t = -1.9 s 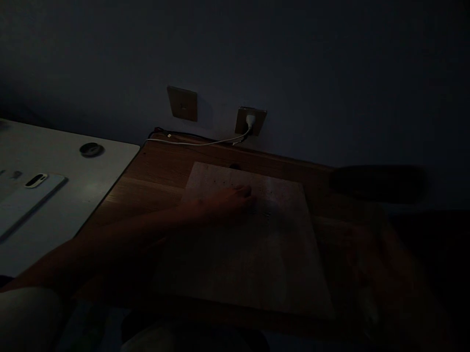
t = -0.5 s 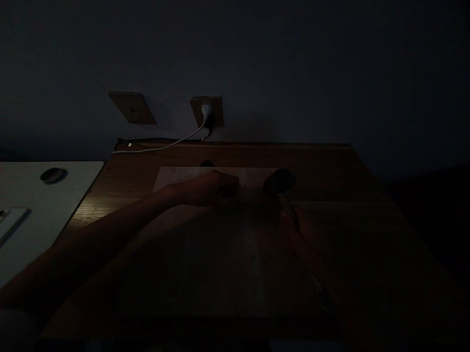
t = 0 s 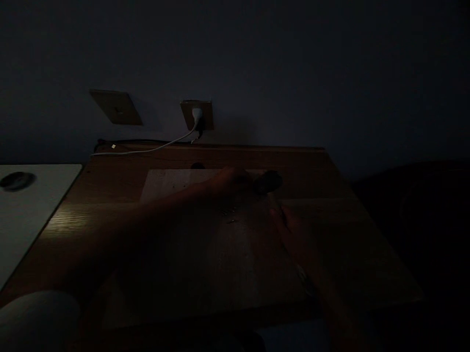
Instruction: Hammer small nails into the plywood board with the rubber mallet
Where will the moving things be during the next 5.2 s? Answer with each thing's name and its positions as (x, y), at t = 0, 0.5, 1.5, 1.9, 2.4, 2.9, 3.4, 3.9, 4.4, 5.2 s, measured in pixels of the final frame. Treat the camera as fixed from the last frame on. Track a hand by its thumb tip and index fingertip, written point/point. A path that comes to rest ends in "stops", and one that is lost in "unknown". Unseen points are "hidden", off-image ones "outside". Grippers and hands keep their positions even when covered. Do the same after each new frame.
rubber mallet with black head and white handle: (280, 215) (281, 217) (284, 213) (281, 211) (278, 212) (280, 214) (281, 220) (279, 219) (280, 218) (262, 212)
left hand: (247, 185)/(251, 185) (247, 185)/(254, 184) (247, 187)/(254, 180) (248, 188)/(256, 178) (249, 188)/(255, 181) (246, 186)/(253, 177) (230, 213)/(237, 211) (235, 183)/(242, 181) (234, 185)/(242, 185) (235, 186)/(245, 175)
right hand: (271, 208)/(270, 215) (271, 209)/(271, 218) (272, 204)/(276, 214) (269, 206)/(272, 209) (267, 208)/(271, 210) (269, 210)/(272, 212) (270, 213)/(273, 216) (268, 213)/(272, 212) (268, 213)/(270, 214) (250, 209)/(253, 208)

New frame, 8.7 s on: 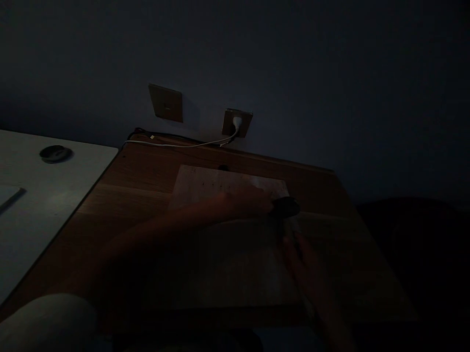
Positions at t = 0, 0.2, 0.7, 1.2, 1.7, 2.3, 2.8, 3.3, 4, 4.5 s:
rubber mallet with black head and white handle: (294, 241) (292, 240) (292, 240) (269, 215) (266, 211) (284, 227) (287, 235) (288, 235) (287, 235) (278, 230)
small metal nail: hidden (256, 184) (243, 185) (245, 183) (243, 182) hidden hidden hidden hidden hidden
left hand: (258, 205)/(260, 210) (246, 190)/(253, 193) (238, 189)/(244, 189) (235, 188)/(245, 183) (237, 188)/(249, 176) (247, 199)/(250, 192) (249, 214)/(250, 218) (244, 209)/(247, 215) (225, 184)/(231, 188) (229, 187)/(232, 187)
right hand: (286, 236)/(281, 235) (285, 236)/(281, 232) (282, 236)/(282, 231) (261, 212)/(259, 210) (257, 208)/(255, 209) (274, 225)/(272, 222) (280, 232)/(276, 227) (280, 232)/(277, 228) (279, 231)/(277, 228) (270, 226)/(268, 225)

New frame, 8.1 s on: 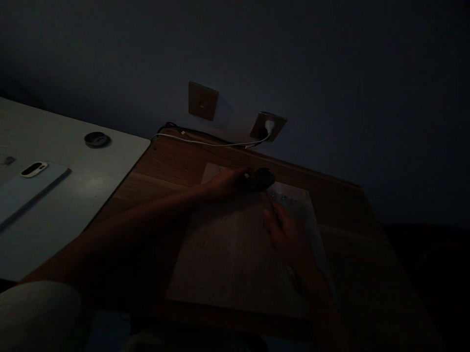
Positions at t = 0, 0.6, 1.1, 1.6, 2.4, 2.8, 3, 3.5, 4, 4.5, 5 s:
rubber mallet with black head and white handle: (273, 210) (284, 222) (292, 232) (290, 233) (263, 205) (292, 223) (308, 241) (309, 246) (292, 235) (276, 224) (259, 213)
small metal nail: hidden hidden (256, 191) (239, 181) (237, 179) (241, 182) stops
small metal nail: hidden hidden (280, 230) (280, 230) (280, 230) (280, 230) (277, 224) (269, 207) (232, 180) (231, 176) (229, 177)
left hand: (243, 189)/(253, 175) (254, 212)/(261, 209) (247, 198)/(253, 199) (234, 185)/(240, 186) (235, 185)/(245, 168) (241, 196)/(246, 188) (265, 227)/(267, 226) (261, 216)/(265, 217) (225, 183)/(229, 182) (225, 184)/(231, 177) (223, 185)/(231, 175)

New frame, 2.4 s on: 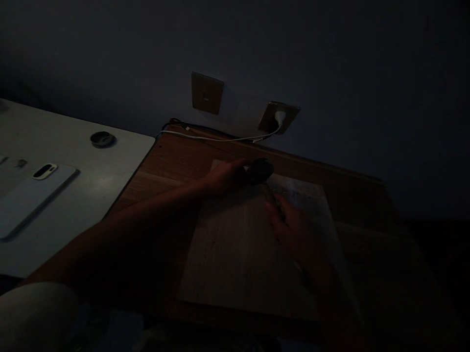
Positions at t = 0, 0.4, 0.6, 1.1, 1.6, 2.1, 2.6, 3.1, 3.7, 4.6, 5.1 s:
rubber mallet with black head and white handle: (274, 202) (306, 221) (324, 240) (325, 246) (306, 234) (289, 223) (271, 211) (291, 260) (277, 249) (388, 262) (388, 262)
plywood board: (266, 235) (266, 235) (266, 235) (266, 235) (266, 235) (266, 235) (266, 235) (266, 235) (309, 241) (363, 249) (365, 251)
small metal nail: (292, 228) (292, 228) (289, 222) (280, 204) (240, 177) (238, 173) stops
left hand: (243, 182)/(254, 163) (250, 193)/(255, 185) (276, 226)/(278, 224) (272, 214)/(276, 214) (233, 179)/(237, 179) (232, 181)/(239, 173) stops
right hand: (266, 201)/(262, 196) (301, 225)/(297, 221) (316, 239)/(311, 236) (316, 242)/(309, 236) (298, 232)/(293, 227) unknown

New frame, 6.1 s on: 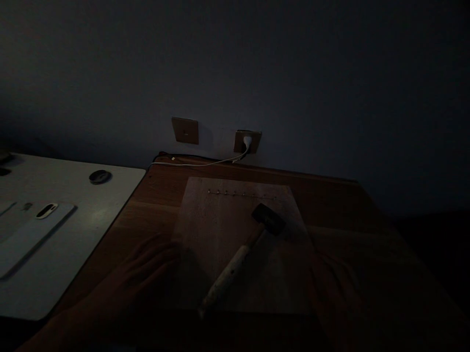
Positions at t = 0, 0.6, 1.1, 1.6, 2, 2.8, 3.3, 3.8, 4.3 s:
rubber mallet with black head and white handle: (248, 247) (268, 246) (273, 245) stops
left hand: (159, 283)/(181, 265) (181, 279)/(204, 261) (215, 176)/(220, 175) (205, 191)/(208, 188) (206, 189)/(211, 190) (217, 189)/(225, 188) (215, 189)/(220, 194) (231, 175)/(227, 178) (232, 180)/(224, 185)
right hand: (313, 281)/(292, 262) (279, 247)/(258, 242) (283, 182)/(275, 183) (276, 193)/(278, 200) (276, 195)/(278, 201) (264, 194)/(261, 198) (264, 193)/(256, 194) (257, 194)/(250, 195) (257, 195)/(249, 192)

